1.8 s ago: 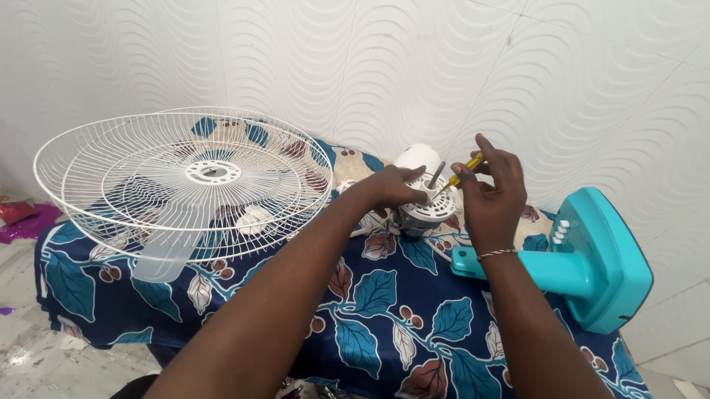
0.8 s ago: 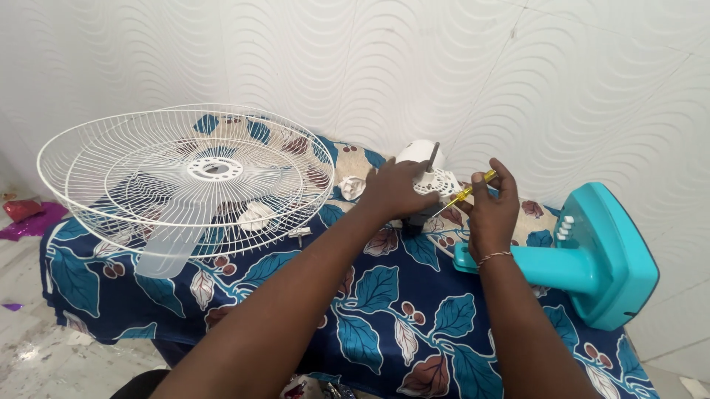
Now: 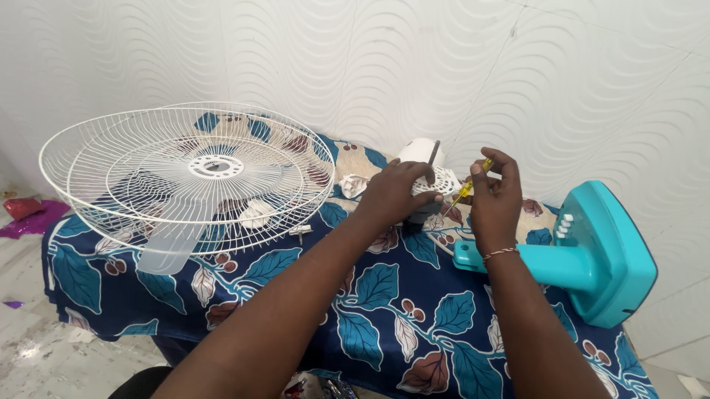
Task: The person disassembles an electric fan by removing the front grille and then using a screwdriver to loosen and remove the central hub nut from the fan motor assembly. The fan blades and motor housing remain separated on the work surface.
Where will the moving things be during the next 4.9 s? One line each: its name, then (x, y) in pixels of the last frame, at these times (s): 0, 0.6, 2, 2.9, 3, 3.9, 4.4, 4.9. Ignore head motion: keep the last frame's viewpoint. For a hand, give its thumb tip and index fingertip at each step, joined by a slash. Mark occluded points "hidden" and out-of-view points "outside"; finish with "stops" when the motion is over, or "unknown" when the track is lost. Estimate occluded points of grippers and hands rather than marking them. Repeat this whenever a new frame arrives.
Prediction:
yellow-handled screwdriver: (467, 188) (471, 161) (452, 155) (451, 158) (452, 155) (451, 154) (448, 148) (445, 147)
right hand: (474, 166)/(483, 152) (477, 142)/(498, 119) (451, 138)/(466, 111) (449, 139)/(465, 114) (451, 138)/(467, 113) (451, 136)/(467, 111) (444, 135)/(459, 104) (442, 131)/(450, 104)

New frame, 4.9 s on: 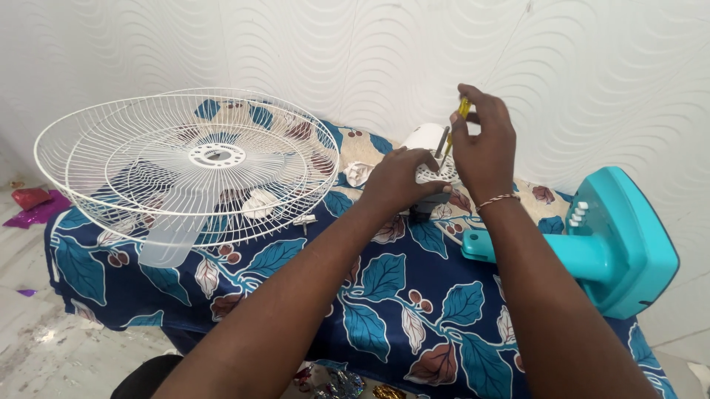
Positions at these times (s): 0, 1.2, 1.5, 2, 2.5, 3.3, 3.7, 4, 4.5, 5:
right hand: (451, 115)/(460, 86) (450, 131)/(479, 102) (450, 128)/(473, 90) (453, 126)/(468, 85) (453, 125)/(464, 84) (452, 129)/(477, 90) (452, 128)/(473, 92) (451, 130)/(469, 94) (450, 125)/(460, 84) (457, 126)/(470, 82)

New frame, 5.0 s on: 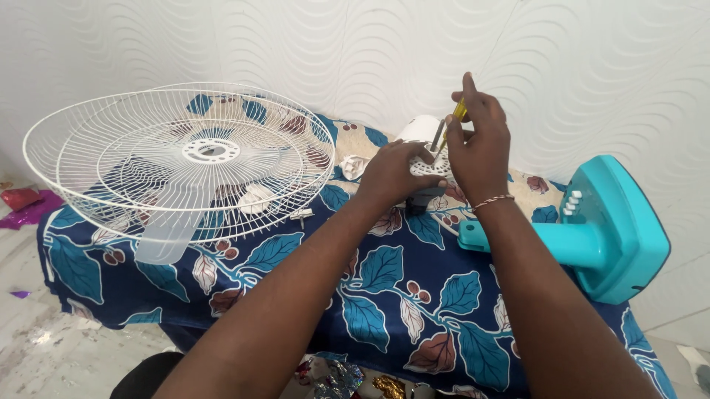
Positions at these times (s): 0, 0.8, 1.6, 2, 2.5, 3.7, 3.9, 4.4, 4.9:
yellow-handled screwdriver: (453, 122) (458, 124) (457, 127) (458, 125) (455, 120) (473, 178) (467, 181) (450, 183) (449, 188)
left hand: (444, 185)/(428, 162) (444, 184)/(428, 162) (442, 183)/(427, 162) (444, 182)/(428, 161) (445, 183)/(429, 159) (440, 190)/(430, 156) (435, 184)/(430, 149) (429, 178)/(432, 153) (428, 182)/(429, 159)
right hand: (453, 116)/(465, 70) (451, 121)/(466, 80) (448, 125)/(465, 88) (446, 125)/(466, 86) (449, 113)/(458, 76) (461, 164)/(475, 151) (453, 172)/(467, 157) (441, 170)/(440, 159) (439, 171)/(438, 161)

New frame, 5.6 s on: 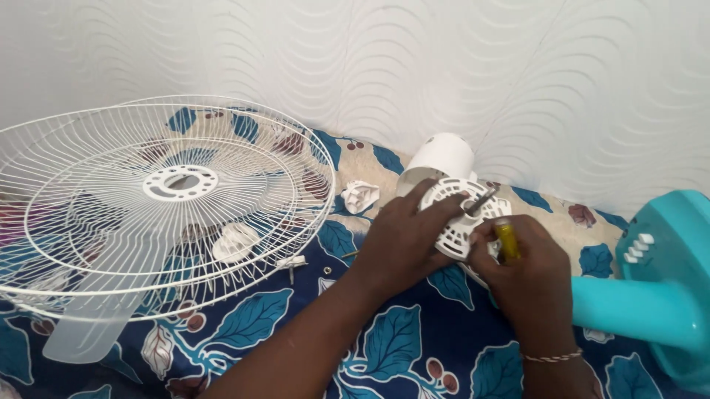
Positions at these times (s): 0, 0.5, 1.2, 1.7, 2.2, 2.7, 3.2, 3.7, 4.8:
yellow-handled screwdriver: (507, 242) (544, 243) (509, 225) (503, 223) (500, 217) (491, 199) (489, 202) (488, 217) (493, 279)
fan motor with white vented cover: (460, 218) (462, 225) (456, 223) (456, 221) (458, 220) (458, 219) (457, 219) (457, 221) (464, 242)
left hand: (460, 255)/(461, 195) (456, 261)/(462, 218) (461, 263)/(454, 207) (471, 270)/(433, 190) (467, 264)/(434, 185) (464, 258)/(431, 185) (465, 260)/(431, 186) (462, 259)/(433, 185) (459, 275)/(440, 199)
right hand: (477, 235)/(489, 229) (502, 235)/(506, 232) (467, 236)/(476, 247) (463, 233)/(474, 250) (465, 237)/(477, 252) (464, 231)/(486, 236) (463, 233)/(480, 239) (464, 234)/(481, 250) (464, 270)/(474, 263)

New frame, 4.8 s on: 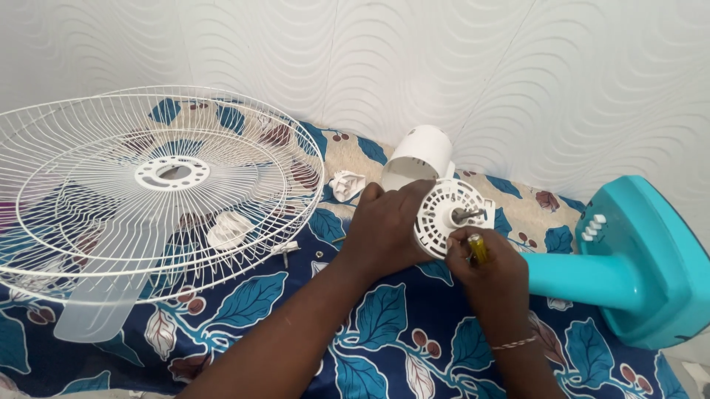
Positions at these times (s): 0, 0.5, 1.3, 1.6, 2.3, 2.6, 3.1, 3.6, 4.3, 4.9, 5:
yellow-handled screwdriver: (477, 250) (486, 249) (482, 171) (466, 183) (454, 184) (450, 187) (449, 189) (443, 199) (441, 204) (453, 186) (454, 183)
fan motor with white vented cover: (453, 218) (451, 219) (449, 226) stops
left hand: (448, 247)/(432, 181) (444, 264)/(431, 180) (441, 278)/(432, 190) stops
right hand: (452, 244)/(461, 238) (455, 240)/(463, 238) (451, 191)/(450, 196) (437, 209)/(442, 214) (433, 212)/(445, 213) (432, 215)/(449, 217) (434, 221)/(445, 215) (442, 225)/(453, 213) (445, 231)/(437, 209) (444, 219)/(451, 212) (444, 218)/(447, 212)

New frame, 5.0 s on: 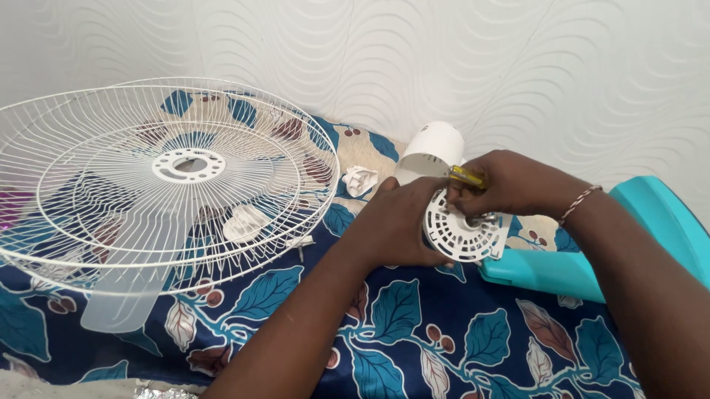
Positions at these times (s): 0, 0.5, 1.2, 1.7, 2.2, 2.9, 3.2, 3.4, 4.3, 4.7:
yellow-handled screwdriver: (468, 177) (468, 181) (459, 178) (459, 180) (456, 180) (462, 182) (464, 184) (465, 183) (458, 188) (455, 193)
left hand: (449, 270)/(448, 183) (448, 272)/(446, 191) (445, 270)/(447, 191) (448, 273)/(442, 194) (448, 275)/(435, 197) (450, 273)/(437, 190) (449, 271)/(439, 186) (448, 272)/(438, 188) (451, 272)/(439, 191) (452, 273)/(447, 189)

